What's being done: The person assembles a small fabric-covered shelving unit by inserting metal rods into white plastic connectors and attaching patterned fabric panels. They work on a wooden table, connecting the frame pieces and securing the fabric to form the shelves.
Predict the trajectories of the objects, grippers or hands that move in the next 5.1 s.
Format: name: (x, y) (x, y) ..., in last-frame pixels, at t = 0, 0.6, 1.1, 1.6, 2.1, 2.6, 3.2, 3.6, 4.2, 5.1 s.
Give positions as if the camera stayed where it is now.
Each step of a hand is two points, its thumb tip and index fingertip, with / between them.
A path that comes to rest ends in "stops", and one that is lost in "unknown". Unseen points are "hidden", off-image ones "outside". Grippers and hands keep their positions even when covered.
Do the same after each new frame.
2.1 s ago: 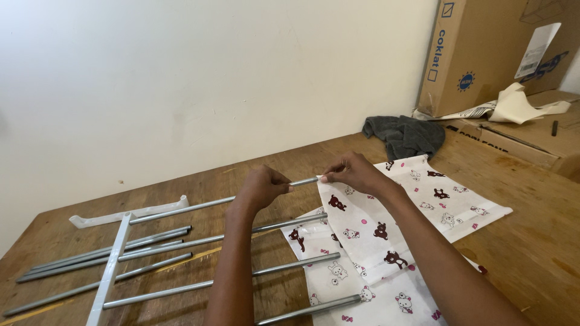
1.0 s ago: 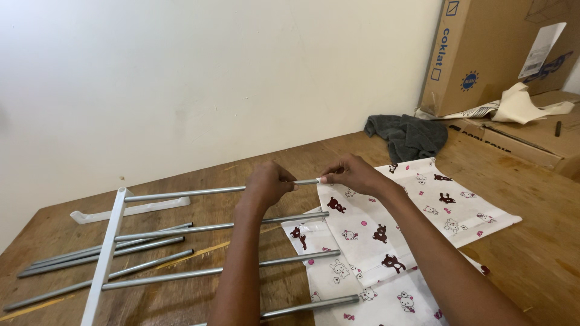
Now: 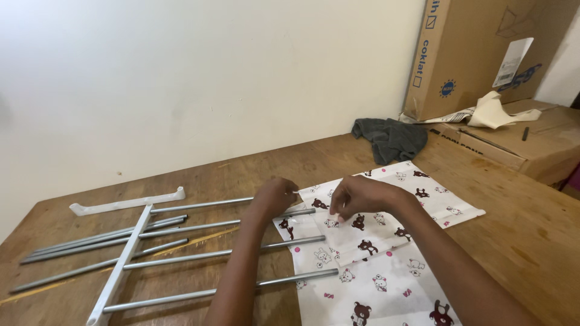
white bear-patterned fabric panel: (394, 206) (396, 202) (404, 190) (393, 201) (393, 204) (391, 207) (389, 211) (389, 213) (386, 208) (394, 205)
four-rod frame with white connector: (217, 241) (217, 245) (219, 242) (217, 243) (220, 240) (218, 239) (217, 238) (225, 239) (222, 235) (229, 221)
left hand: (294, 198)/(296, 189) (294, 213)/(297, 211) (293, 212)/(297, 211) (300, 218)/(302, 214) (320, 284)/(319, 269) (315, 264)/(316, 258) (316, 260)/(313, 255) (170, 219)/(165, 217) (129, 253)/(119, 250) (128, 223)/(137, 232)
right hand: (339, 226)/(331, 216) (349, 251)/(347, 243) (360, 188)/(363, 188) (342, 232)/(341, 228) (348, 268)/(345, 256) (347, 266)/(345, 256) (337, 271)/(334, 259) (310, 228)/(322, 225) (305, 221)/(319, 216) (324, 214)/(331, 214)

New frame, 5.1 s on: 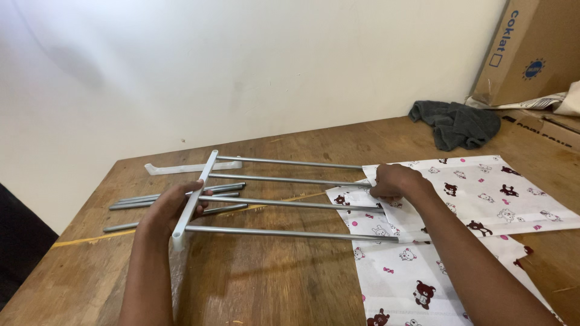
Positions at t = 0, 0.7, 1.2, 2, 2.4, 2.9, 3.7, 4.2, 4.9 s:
white bear-patterned fabric panel: (462, 195) (465, 195) (466, 195) (461, 196) (447, 198) (443, 197) (437, 190) (433, 180) (421, 191)
four-rod frame with white connector: (285, 194) (288, 183) (291, 179) (295, 183) (302, 183) (313, 181) (335, 178) (347, 170) (363, 179)
left hand: (199, 185)/(206, 194) (197, 170)/(205, 174) (209, 166)/(215, 169) (209, 172)/(217, 174) (221, 169)/(230, 172) (235, 163)/(242, 169) (255, 162)/(259, 164) (269, 155)/(272, 158) (284, 158)/(288, 160)
right hand: (380, 197)/(388, 198) (376, 184)/(386, 185) (371, 182)/(381, 177) (366, 177)/(379, 180) (356, 184)/(371, 186) (353, 182)/(365, 186) (349, 170)/(364, 177) (350, 163)/(362, 171) (335, 165)/(349, 175)

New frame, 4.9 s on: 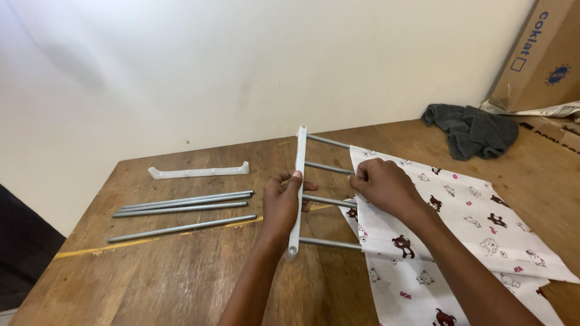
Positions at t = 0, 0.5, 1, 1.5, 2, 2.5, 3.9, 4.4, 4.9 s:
white bear-patterned fabric panel: (444, 213) (437, 210) (429, 210) (425, 208) (420, 207) (411, 205) (367, 212) stops
four-rod frame with white connector: (381, 196) (379, 195) (389, 202) (397, 201) (405, 204) (404, 205) (361, 212) stops
white plastic connector bar: (199, 172) (199, 172) (199, 172) (199, 172) (199, 172) (199, 172) (199, 172) (209, 161) (269, 172)
left hand: (298, 173)/(300, 173) (298, 171)/(299, 171) (313, 184)/(303, 191) (319, 189)/(305, 181) (318, 187)/(314, 185) (310, 185)/(307, 178) (258, 194)/(256, 197) (237, 176)/(230, 180) (279, 163)/(271, 165)
right hand: (351, 181)/(367, 192) (356, 182)/(370, 191) (347, 190)/(359, 197) (338, 190)/(350, 197) (333, 187)/(344, 194) (322, 195)/(343, 204) (239, 167)/(235, 157) (248, 164)/(251, 160) (322, 209)/(324, 197)

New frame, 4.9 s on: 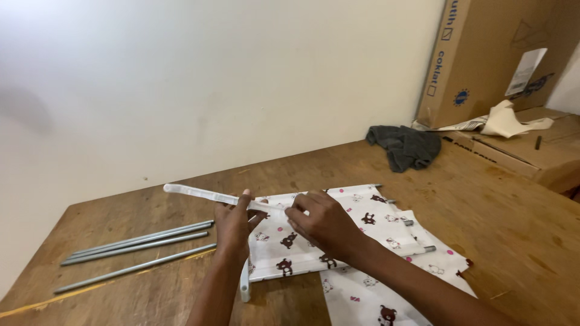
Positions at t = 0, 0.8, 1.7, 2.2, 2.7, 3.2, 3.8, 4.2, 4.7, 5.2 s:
white bear-patterned fabric panel: (326, 231) (326, 231) (334, 226) (335, 220) (336, 220) (338, 220) (339, 216) (337, 212) (334, 210) (331, 208)
four-rod frame with white connector: (322, 231) (322, 231) (330, 227) (331, 221) (332, 222) (334, 222) (335, 217) (333, 213) (329, 211) (326, 209)
white plastic connector bar: (237, 201) (403, 191) (438, 198) (434, 196) (434, 198) (435, 202) (430, 193) (424, 189) (421, 191) (418, 193)
left hand: (247, 191)/(240, 194) (398, 192)/(395, 197) (381, 165)/(381, 165) (383, 163)/(383, 163) (387, 164)/(387, 164) (401, 169)/(397, 163) (425, 207)/(422, 206) (423, 201)/(417, 199) (415, 204)/(413, 202) (416, 204)/(409, 198)
right hand: (289, 228)/(290, 217) (397, 162)/(392, 168) (420, 174)/(413, 172) (418, 171)/(410, 168) (415, 175)/(406, 172) (414, 177)/(405, 171) (412, 174)/(400, 167) (408, 170)/(394, 164) (405, 171)/(392, 166) (403, 174)/(390, 168)

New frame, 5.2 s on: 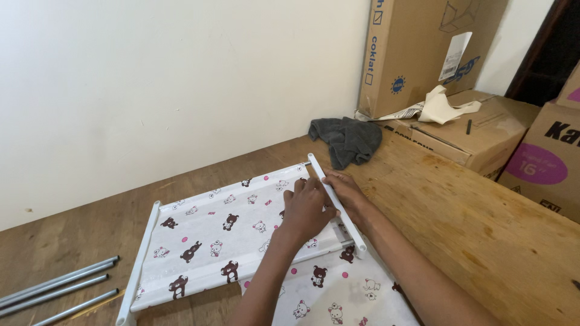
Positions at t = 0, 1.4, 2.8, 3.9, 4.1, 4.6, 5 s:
white bear-patterned fabric panel: (236, 232) (234, 228) (212, 198) (210, 226) (209, 228) (214, 217) (220, 214)
four-rod frame with white connector: (234, 232) (231, 229) (209, 198) (207, 226) (205, 228) (211, 217) (217, 214)
white plastic connector bar: (336, 202) (326, 211) (311, 181) (317, 200) (315, 201) (320, 193) (325, 189)
left hand: (335, 214)/(328, 208) (155, 216)/(135, 215) (94, 202)/(119, 202) (99, 210)/(97, 193) (105, 209)/(97, 187) (99, 205)/(106, 192) (106, 210)/(110, 197)
right hand: (325, 180)/(314, 174) (315, 184)/(310, 177) (314, 158)/(298, 145) (306, 163)/(306, 141) (307, 166)/(302, 147) (312, 160)/(303, 147) (317, 156)/(316, 148)

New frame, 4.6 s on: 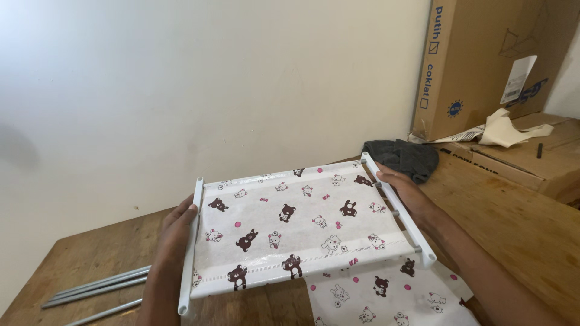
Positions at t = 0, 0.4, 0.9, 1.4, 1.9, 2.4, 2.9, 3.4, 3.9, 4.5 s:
white bear-patterned fabric panel: (295, 222) (296, 220) (288, 215) (291, 199) (267, 203) (264, 204) (262, 206) (237, 223) stops
four-rod frame with white connector: (292, 222) (294, 220) (286, 215) (288, 199) (264, 204) (261, 205) (259, 206) (234, 224) stops
white plastic connector bar: (397, 205) (398, 203) (371, 194) (361, 185) (329, 185) (323, 183) (322, 186) (290, 213) stops
left hand: (194, 206)/(197, 196) (198, 211)/(198, 201) (195, 211)/(206, 217) (238, 243)/(228, 229) (222, 250)/(202, 219) (206, 246)/(205, 227) (210, 244)/(205, 228) (141, 244)/(148, 237) (155, 275)/(161, 270) (149, 277)/(157, 270)
right hand: (379, 175)/(368, 163) (383, 172)/(379, 165) (379, 201)/(374, 190) (373, 187)/(370, 184) (345, 195)/(343, 186) (340, 195)/(350, 199) (341, 198)/(346, 193) (286, 204)/(288, 198) (227, 273)/(232, 261) (231, 267)/(239, 256)

